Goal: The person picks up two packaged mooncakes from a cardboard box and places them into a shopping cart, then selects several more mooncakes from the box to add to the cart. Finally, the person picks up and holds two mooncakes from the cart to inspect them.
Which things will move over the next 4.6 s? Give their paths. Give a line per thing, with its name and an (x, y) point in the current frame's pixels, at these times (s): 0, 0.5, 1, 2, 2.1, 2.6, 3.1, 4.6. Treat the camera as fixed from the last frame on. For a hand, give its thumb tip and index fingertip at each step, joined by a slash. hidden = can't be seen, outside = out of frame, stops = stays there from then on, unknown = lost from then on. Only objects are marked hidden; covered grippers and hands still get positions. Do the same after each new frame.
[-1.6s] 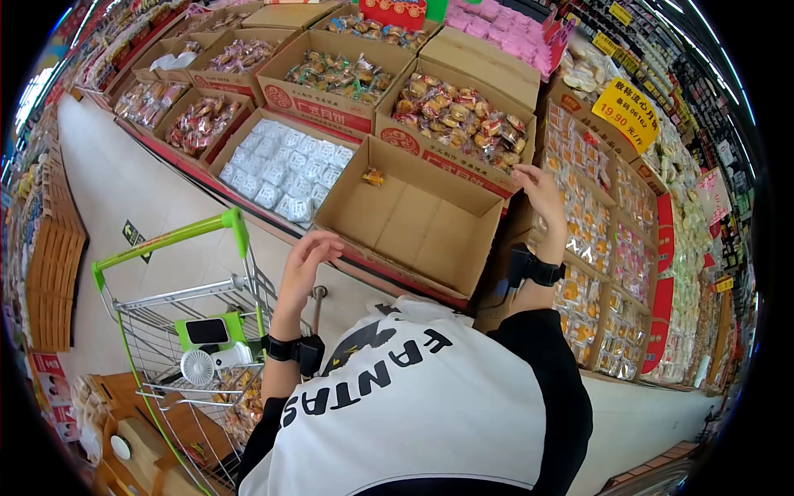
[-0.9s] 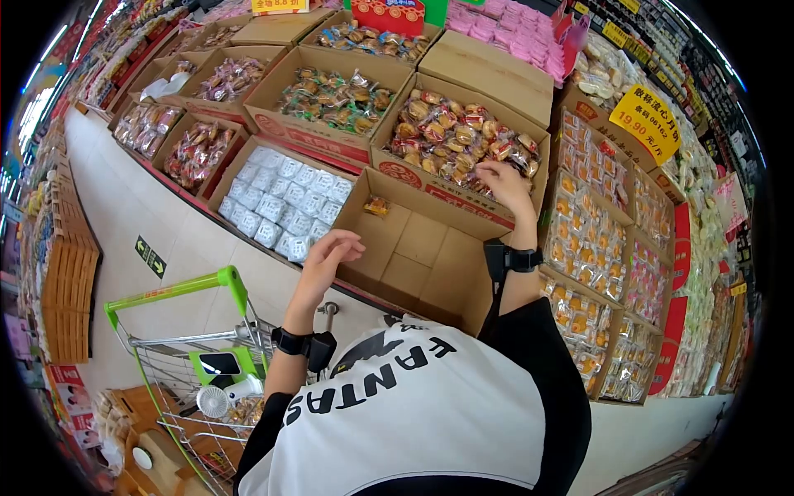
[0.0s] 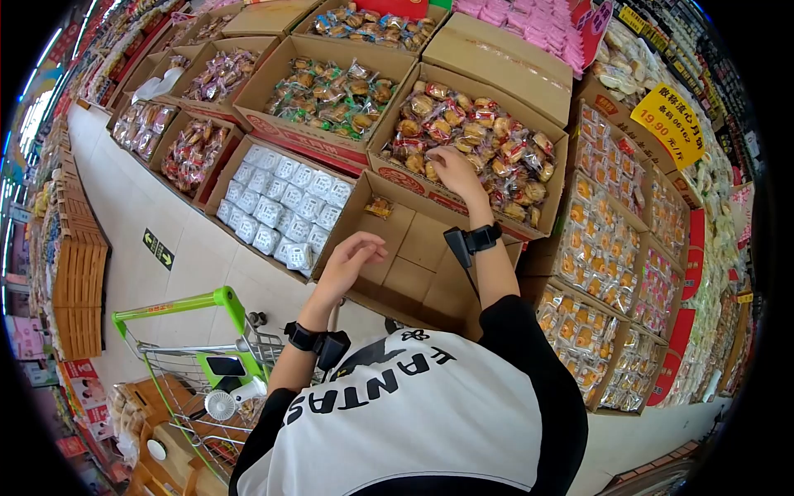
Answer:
red-wrapped mooncake: hidden hidden (442, 144) (342, 229) (339, 229) (350, 243) (347, 238) (354, 241)
right hand: (434, 158)/(430, 153) (427, 161)/(423, 158) (445, 145)/(444, 124) (372, 231)/(361, 188) (375, 224)/(366, 188) (368, 236)/(364, 226) (422, 150)/(419, 150) (418, 161)/(431, 153)

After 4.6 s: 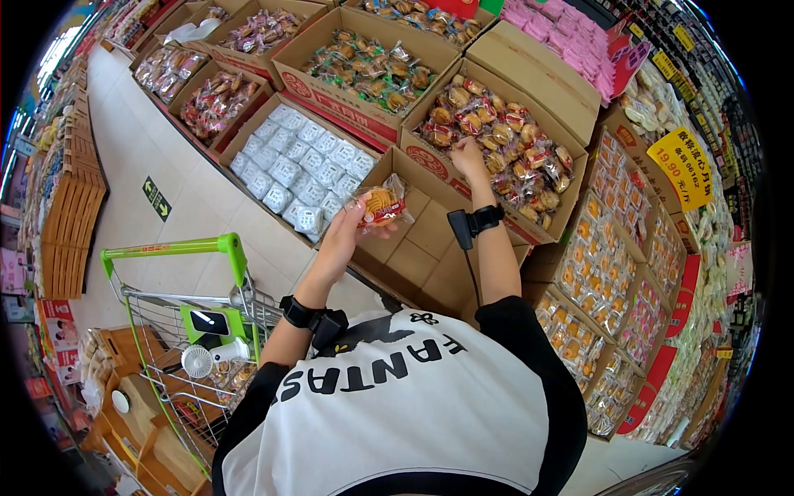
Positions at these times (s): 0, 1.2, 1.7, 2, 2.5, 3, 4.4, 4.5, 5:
red-wrapped mooncake: (382, 205) (380, 213) (373, 208) (370, 207) (363, 199) (351, 203) (251, 344) (247, 355) (236, 416)
red-wrapped mooncake: hidden (457, 131) (436, 138) (423, 175) (397, 191) (371, 204) (267, 355) (263, 365) (248, 420)
left hand: (359, 197)/(384, 193) (359, 207)/(385, 204) (352, 202)/(377, 199) (345, 200)/(373, 206) (347, 204)/(371, 201) (340, 221)/(359, 208) (276, 367)/(256, 332) (275, 376)/(251, 342) (256, 431)/(235, 411)
right hand: (446, 148)/(458, 144) (453, 135)/(463, 128) (454, 148)/(446, 139) (437, 173)/(434, 167) (417, 204)/(411, 192) (379, 228)/(379, 216) (271, 363)/(254, 320) (265, 376)/(239, 339) (253, 418)/(229, 400)

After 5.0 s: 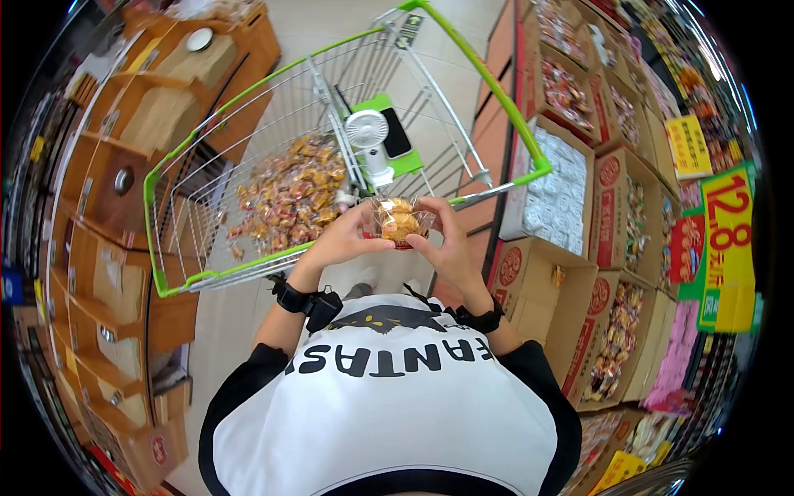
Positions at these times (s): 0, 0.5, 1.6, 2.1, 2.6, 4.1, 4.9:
red-wrapped mooncake: (396, 210) (319, 226) hidden hidden hidden hidden hidden
red-wrapped mooncake: (399, 227) (327, 230) hidden hidden hidden hidden hidden
left hand: (395, 244)/(395, 206) (315, 233)/(307, 227) (271, 208)/(280, 205) (334, 204)/(343, 203) (412, 197)/(418, 199) (542, 268)/(543, 276) (591, 268)/(590, 275)
right hand: (407, 234)/(420, 198) (333, 229)/(339, 214) (331, 237)/(322, 223) (380, 237)/(372, 223) (437, 242)/(433, 226) (594, 386)/(598, 380) (615, 366)/(615, 362)

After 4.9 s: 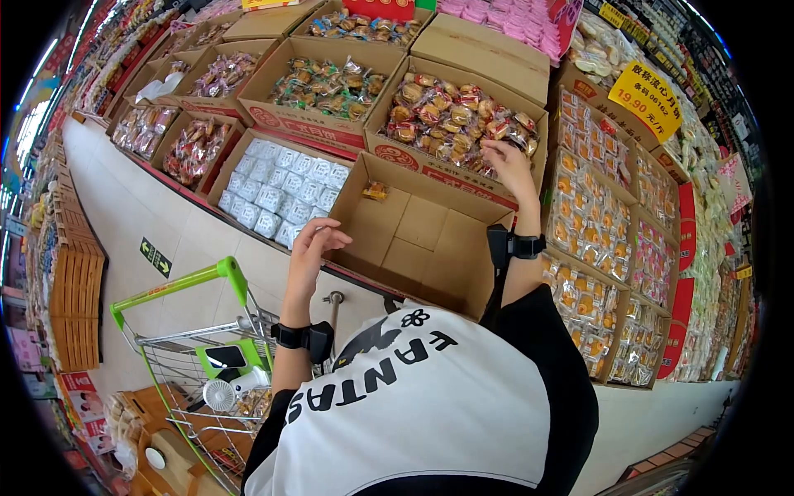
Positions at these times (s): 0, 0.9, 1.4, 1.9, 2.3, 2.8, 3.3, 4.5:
red-wrapped mooncake: hidden hidden hidden hidden (446, 153) (421, 130) (374, 199) (353, 203)
right hand: (486, 147)/(483, 141) (450, 154)/(450, 150) (450, 157)/(449, 146) (447, 157)/(443, 152) (450, 152)/(444, 144) (445, 149)/(433, 129) (389, 194)/(367, 174) (404, 142)/(409, 119)

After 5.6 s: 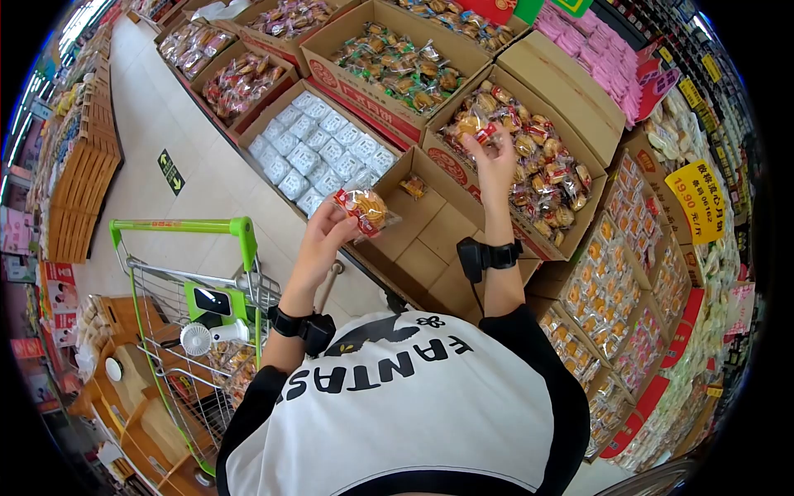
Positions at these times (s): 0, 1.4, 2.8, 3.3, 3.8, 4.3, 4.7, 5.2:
red-wrapped mooncake: (366, 208) (290, 267) (225, 423) (249, 426) hidden hidden hidden hidden
red-wrapped mooncake: (473, 128) (295, 256) (220, 419) (245, 423) hidden hidden hidden hidden
left hand: (351, 215)/(354, 191) (287, 281)/(274, 268) (234, 433)/(213, 423) (247, 435)/(246, 431) (222, 448)/(221, 444) (239, 423)/(238, 416) (242, 396)/(244, 387) (249, 359)/(255, 350)
right hand: (467, 132)/(482, 124) (307, 291)/(303, 233) (236, 429)/(213, 407) (246, 429)/(244, 417) (217, 429)/(209, 413) (256, 420)/(259, 414) (268, 404)/(268, 398) (287, 359)/(282, 351)

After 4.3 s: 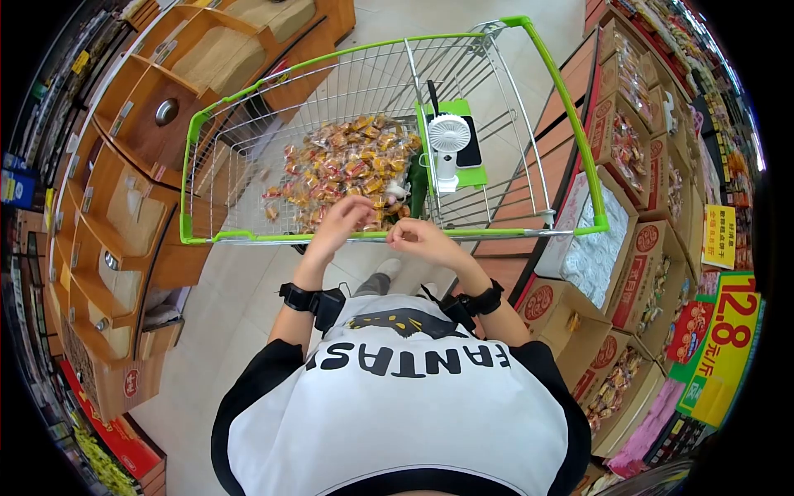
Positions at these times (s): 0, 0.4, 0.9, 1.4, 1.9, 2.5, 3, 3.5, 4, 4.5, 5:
clear-wrapped mooncake: hidden hidden hidden hidden hidden hidden hidden hidden hidden (572, 427) (619, 405)
left hand: (364, 205)/(372, 203) (440, 227)/(447, 226) (512, 248)/(516, 251) (562, 289)/(562, 295) (570, 320)/(570, 326) (584, 329)/(582, 333) (588, 344)/(586, 349) (588, 345)/(585, 350) (586, 347)/(584, 351) (586, 347)/(584, 352) (595, 358)/(595, 361)
right hand: (392, 240)/(401, 242) (441, 265)/(445, 262) (514, 289)/(513, 277) (568, 348)/(568, 340) (576, 416)/(579, 410) (589, 451)/(588, 447) (581, 443)/(579, 439) (573, 435)/(574, 433) (566, 424)/(569, 423) (565, 425)/(570, 428) (618, 412)/(618, 419)

